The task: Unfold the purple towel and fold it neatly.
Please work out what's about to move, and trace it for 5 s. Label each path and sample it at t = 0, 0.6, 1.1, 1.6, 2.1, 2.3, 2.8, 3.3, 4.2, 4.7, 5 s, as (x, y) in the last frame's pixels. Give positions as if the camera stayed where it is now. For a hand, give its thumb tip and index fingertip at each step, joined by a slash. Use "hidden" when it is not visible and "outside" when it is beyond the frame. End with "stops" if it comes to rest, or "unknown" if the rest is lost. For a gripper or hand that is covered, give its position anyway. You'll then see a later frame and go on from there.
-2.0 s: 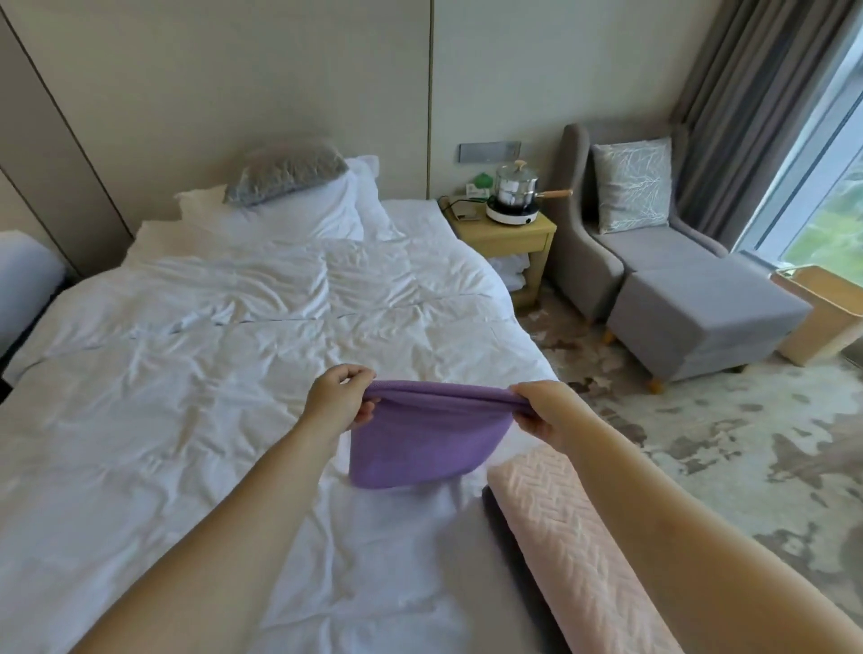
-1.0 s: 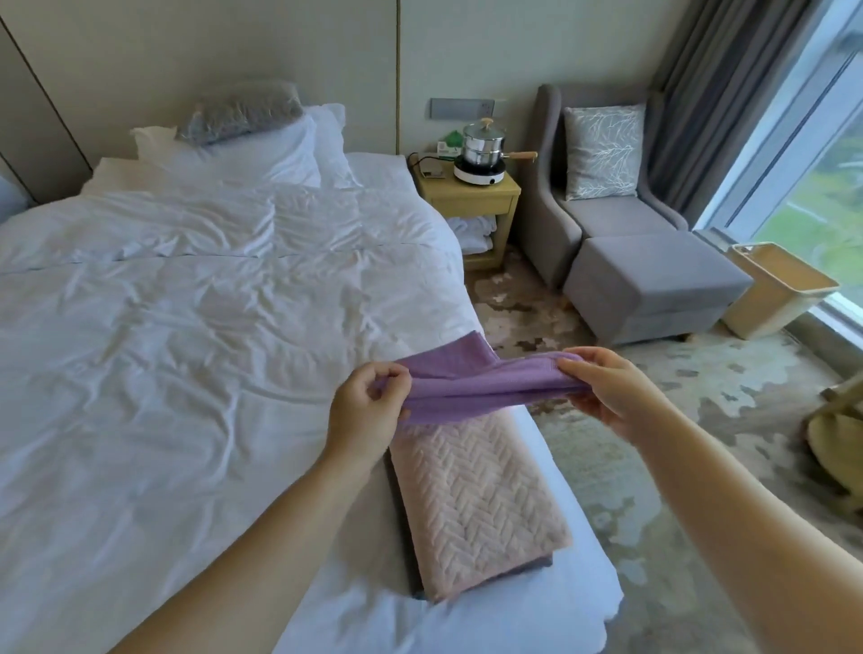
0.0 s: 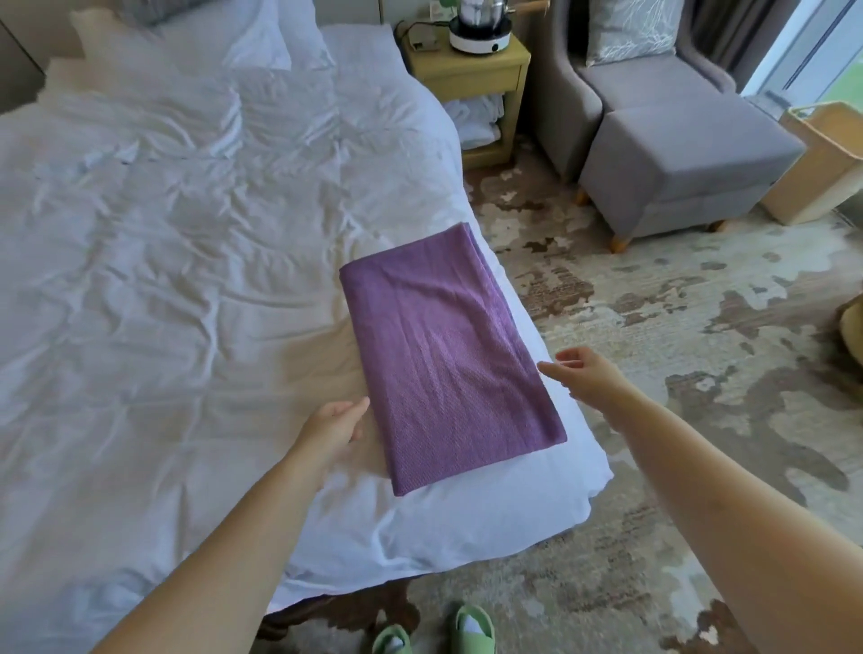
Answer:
purple towel: (449, 357) (452, 352) (435, 315) (437, 319) (446, 349) (446, 336) (440, 350) (439, 338) (448, 345) (435, 338) (434, 341)
left hand: (367, 396)/(365, 407) (359, 265)/(356, 257) (358, 221)/(356, 240) (406, 265)/(404, 246) (413, 280)/(404, 261) (418, 285)/(410, 265) (435, 339)/(426, 309) (451, 396)/(450, 361) (440, 373)/(450, 336) (432, 306)/(449, 273) (432, 279)/(449, 254)
right hand: (537, 362)/(555, 356) (462, 225)/(484, 217) (449, 201)/(456, 203) (429, 237)/(440, 214) (441, 261)/(453, 244) (450, 266)/(456, 244) (466, 326)/(480, 299) (482, 373)/(493, 344) (485, 396)/(520, 423) (501, 386)/(556, 411) (489, 390)/(530, 396)

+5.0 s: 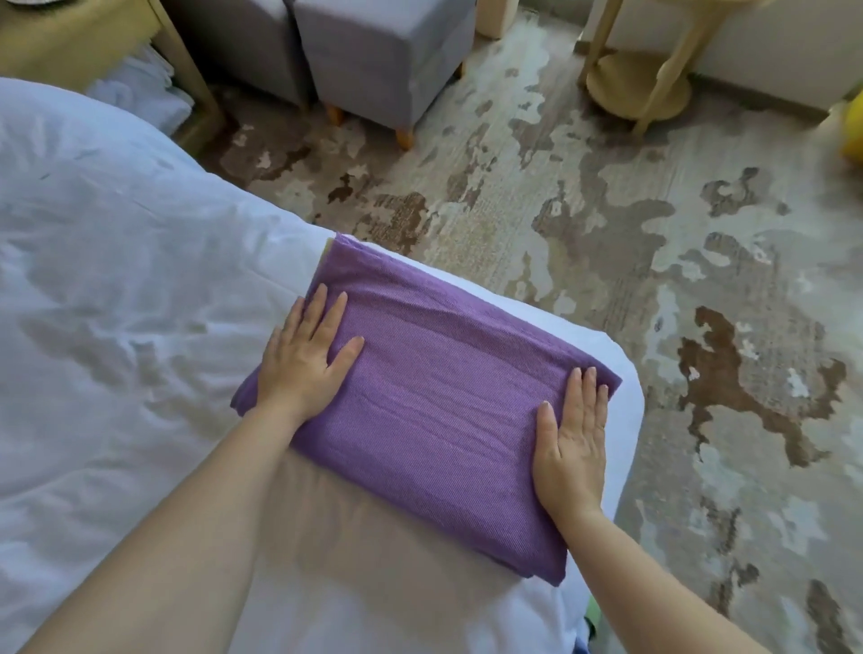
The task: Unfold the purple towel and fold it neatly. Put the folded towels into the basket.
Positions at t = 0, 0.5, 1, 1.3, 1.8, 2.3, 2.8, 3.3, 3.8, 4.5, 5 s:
purple towel: (431, 405) (439, 405) (438, 428) (491, 434) (801, 268) outside outside outside outside outside outside
pink herringbone towel: hidden hidden hidden hidden (708, 436) outside outside outside outside outside outside
dark gray towel: hidden hidden hidden (509, 597) (782, 462) outside outside outside outside outside outside
left hand: (357, 338)/(340, 290) (355, 339)/(321, 289) (334, 385)/(331, 390) (339, 418)/(350, 433) (706, 131)/(601, 224) outside/(791, 21) outside outside outside outside outside
right hand: (548, 403)/(580, 368) (543, 401)/(586, 375) (577, 430)/(573, 417) (696, 402)/(664, 405) outside outside outside outside outside outside outside

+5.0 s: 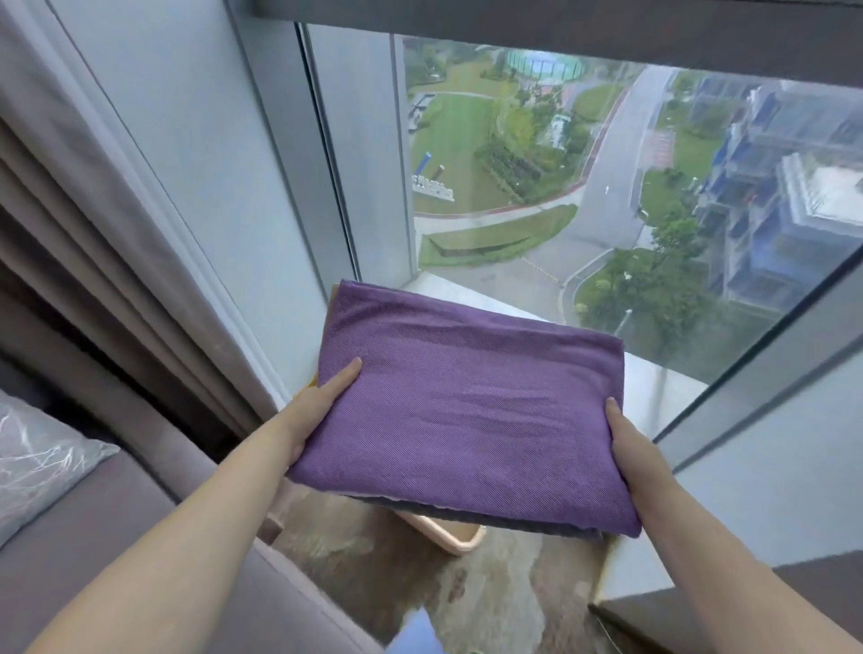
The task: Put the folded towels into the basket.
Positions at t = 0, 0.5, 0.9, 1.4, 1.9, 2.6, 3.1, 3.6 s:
purple towel: (469, 405) (443, 366) (433, 405) (423, 442) (434, 460) (437, 473) stops
dark gray towel: (469, 518) (447, 440) hidden hidden hidden hidden hidden hidden
left hand: (360, 360)/(365, 371) (384, 325)/(389, 347) (391, 372)/(394, 382) (385, 417)/(387, 417) (404, 438)/(402, 431) (412, 455)/(406, 453) (406, 465)/(401, 423) (382, 470)/(413, 429)
right hand: (607, 395)/(589, 408) (521, 369)/(522, 377) (487, 420)/(494, 428) (470, 455)/(490, 462) (464, 470)/(478, 475) (461, 479)/(474, 485) (455, 485)/(492, 477) (451, 519)/(475, 468)

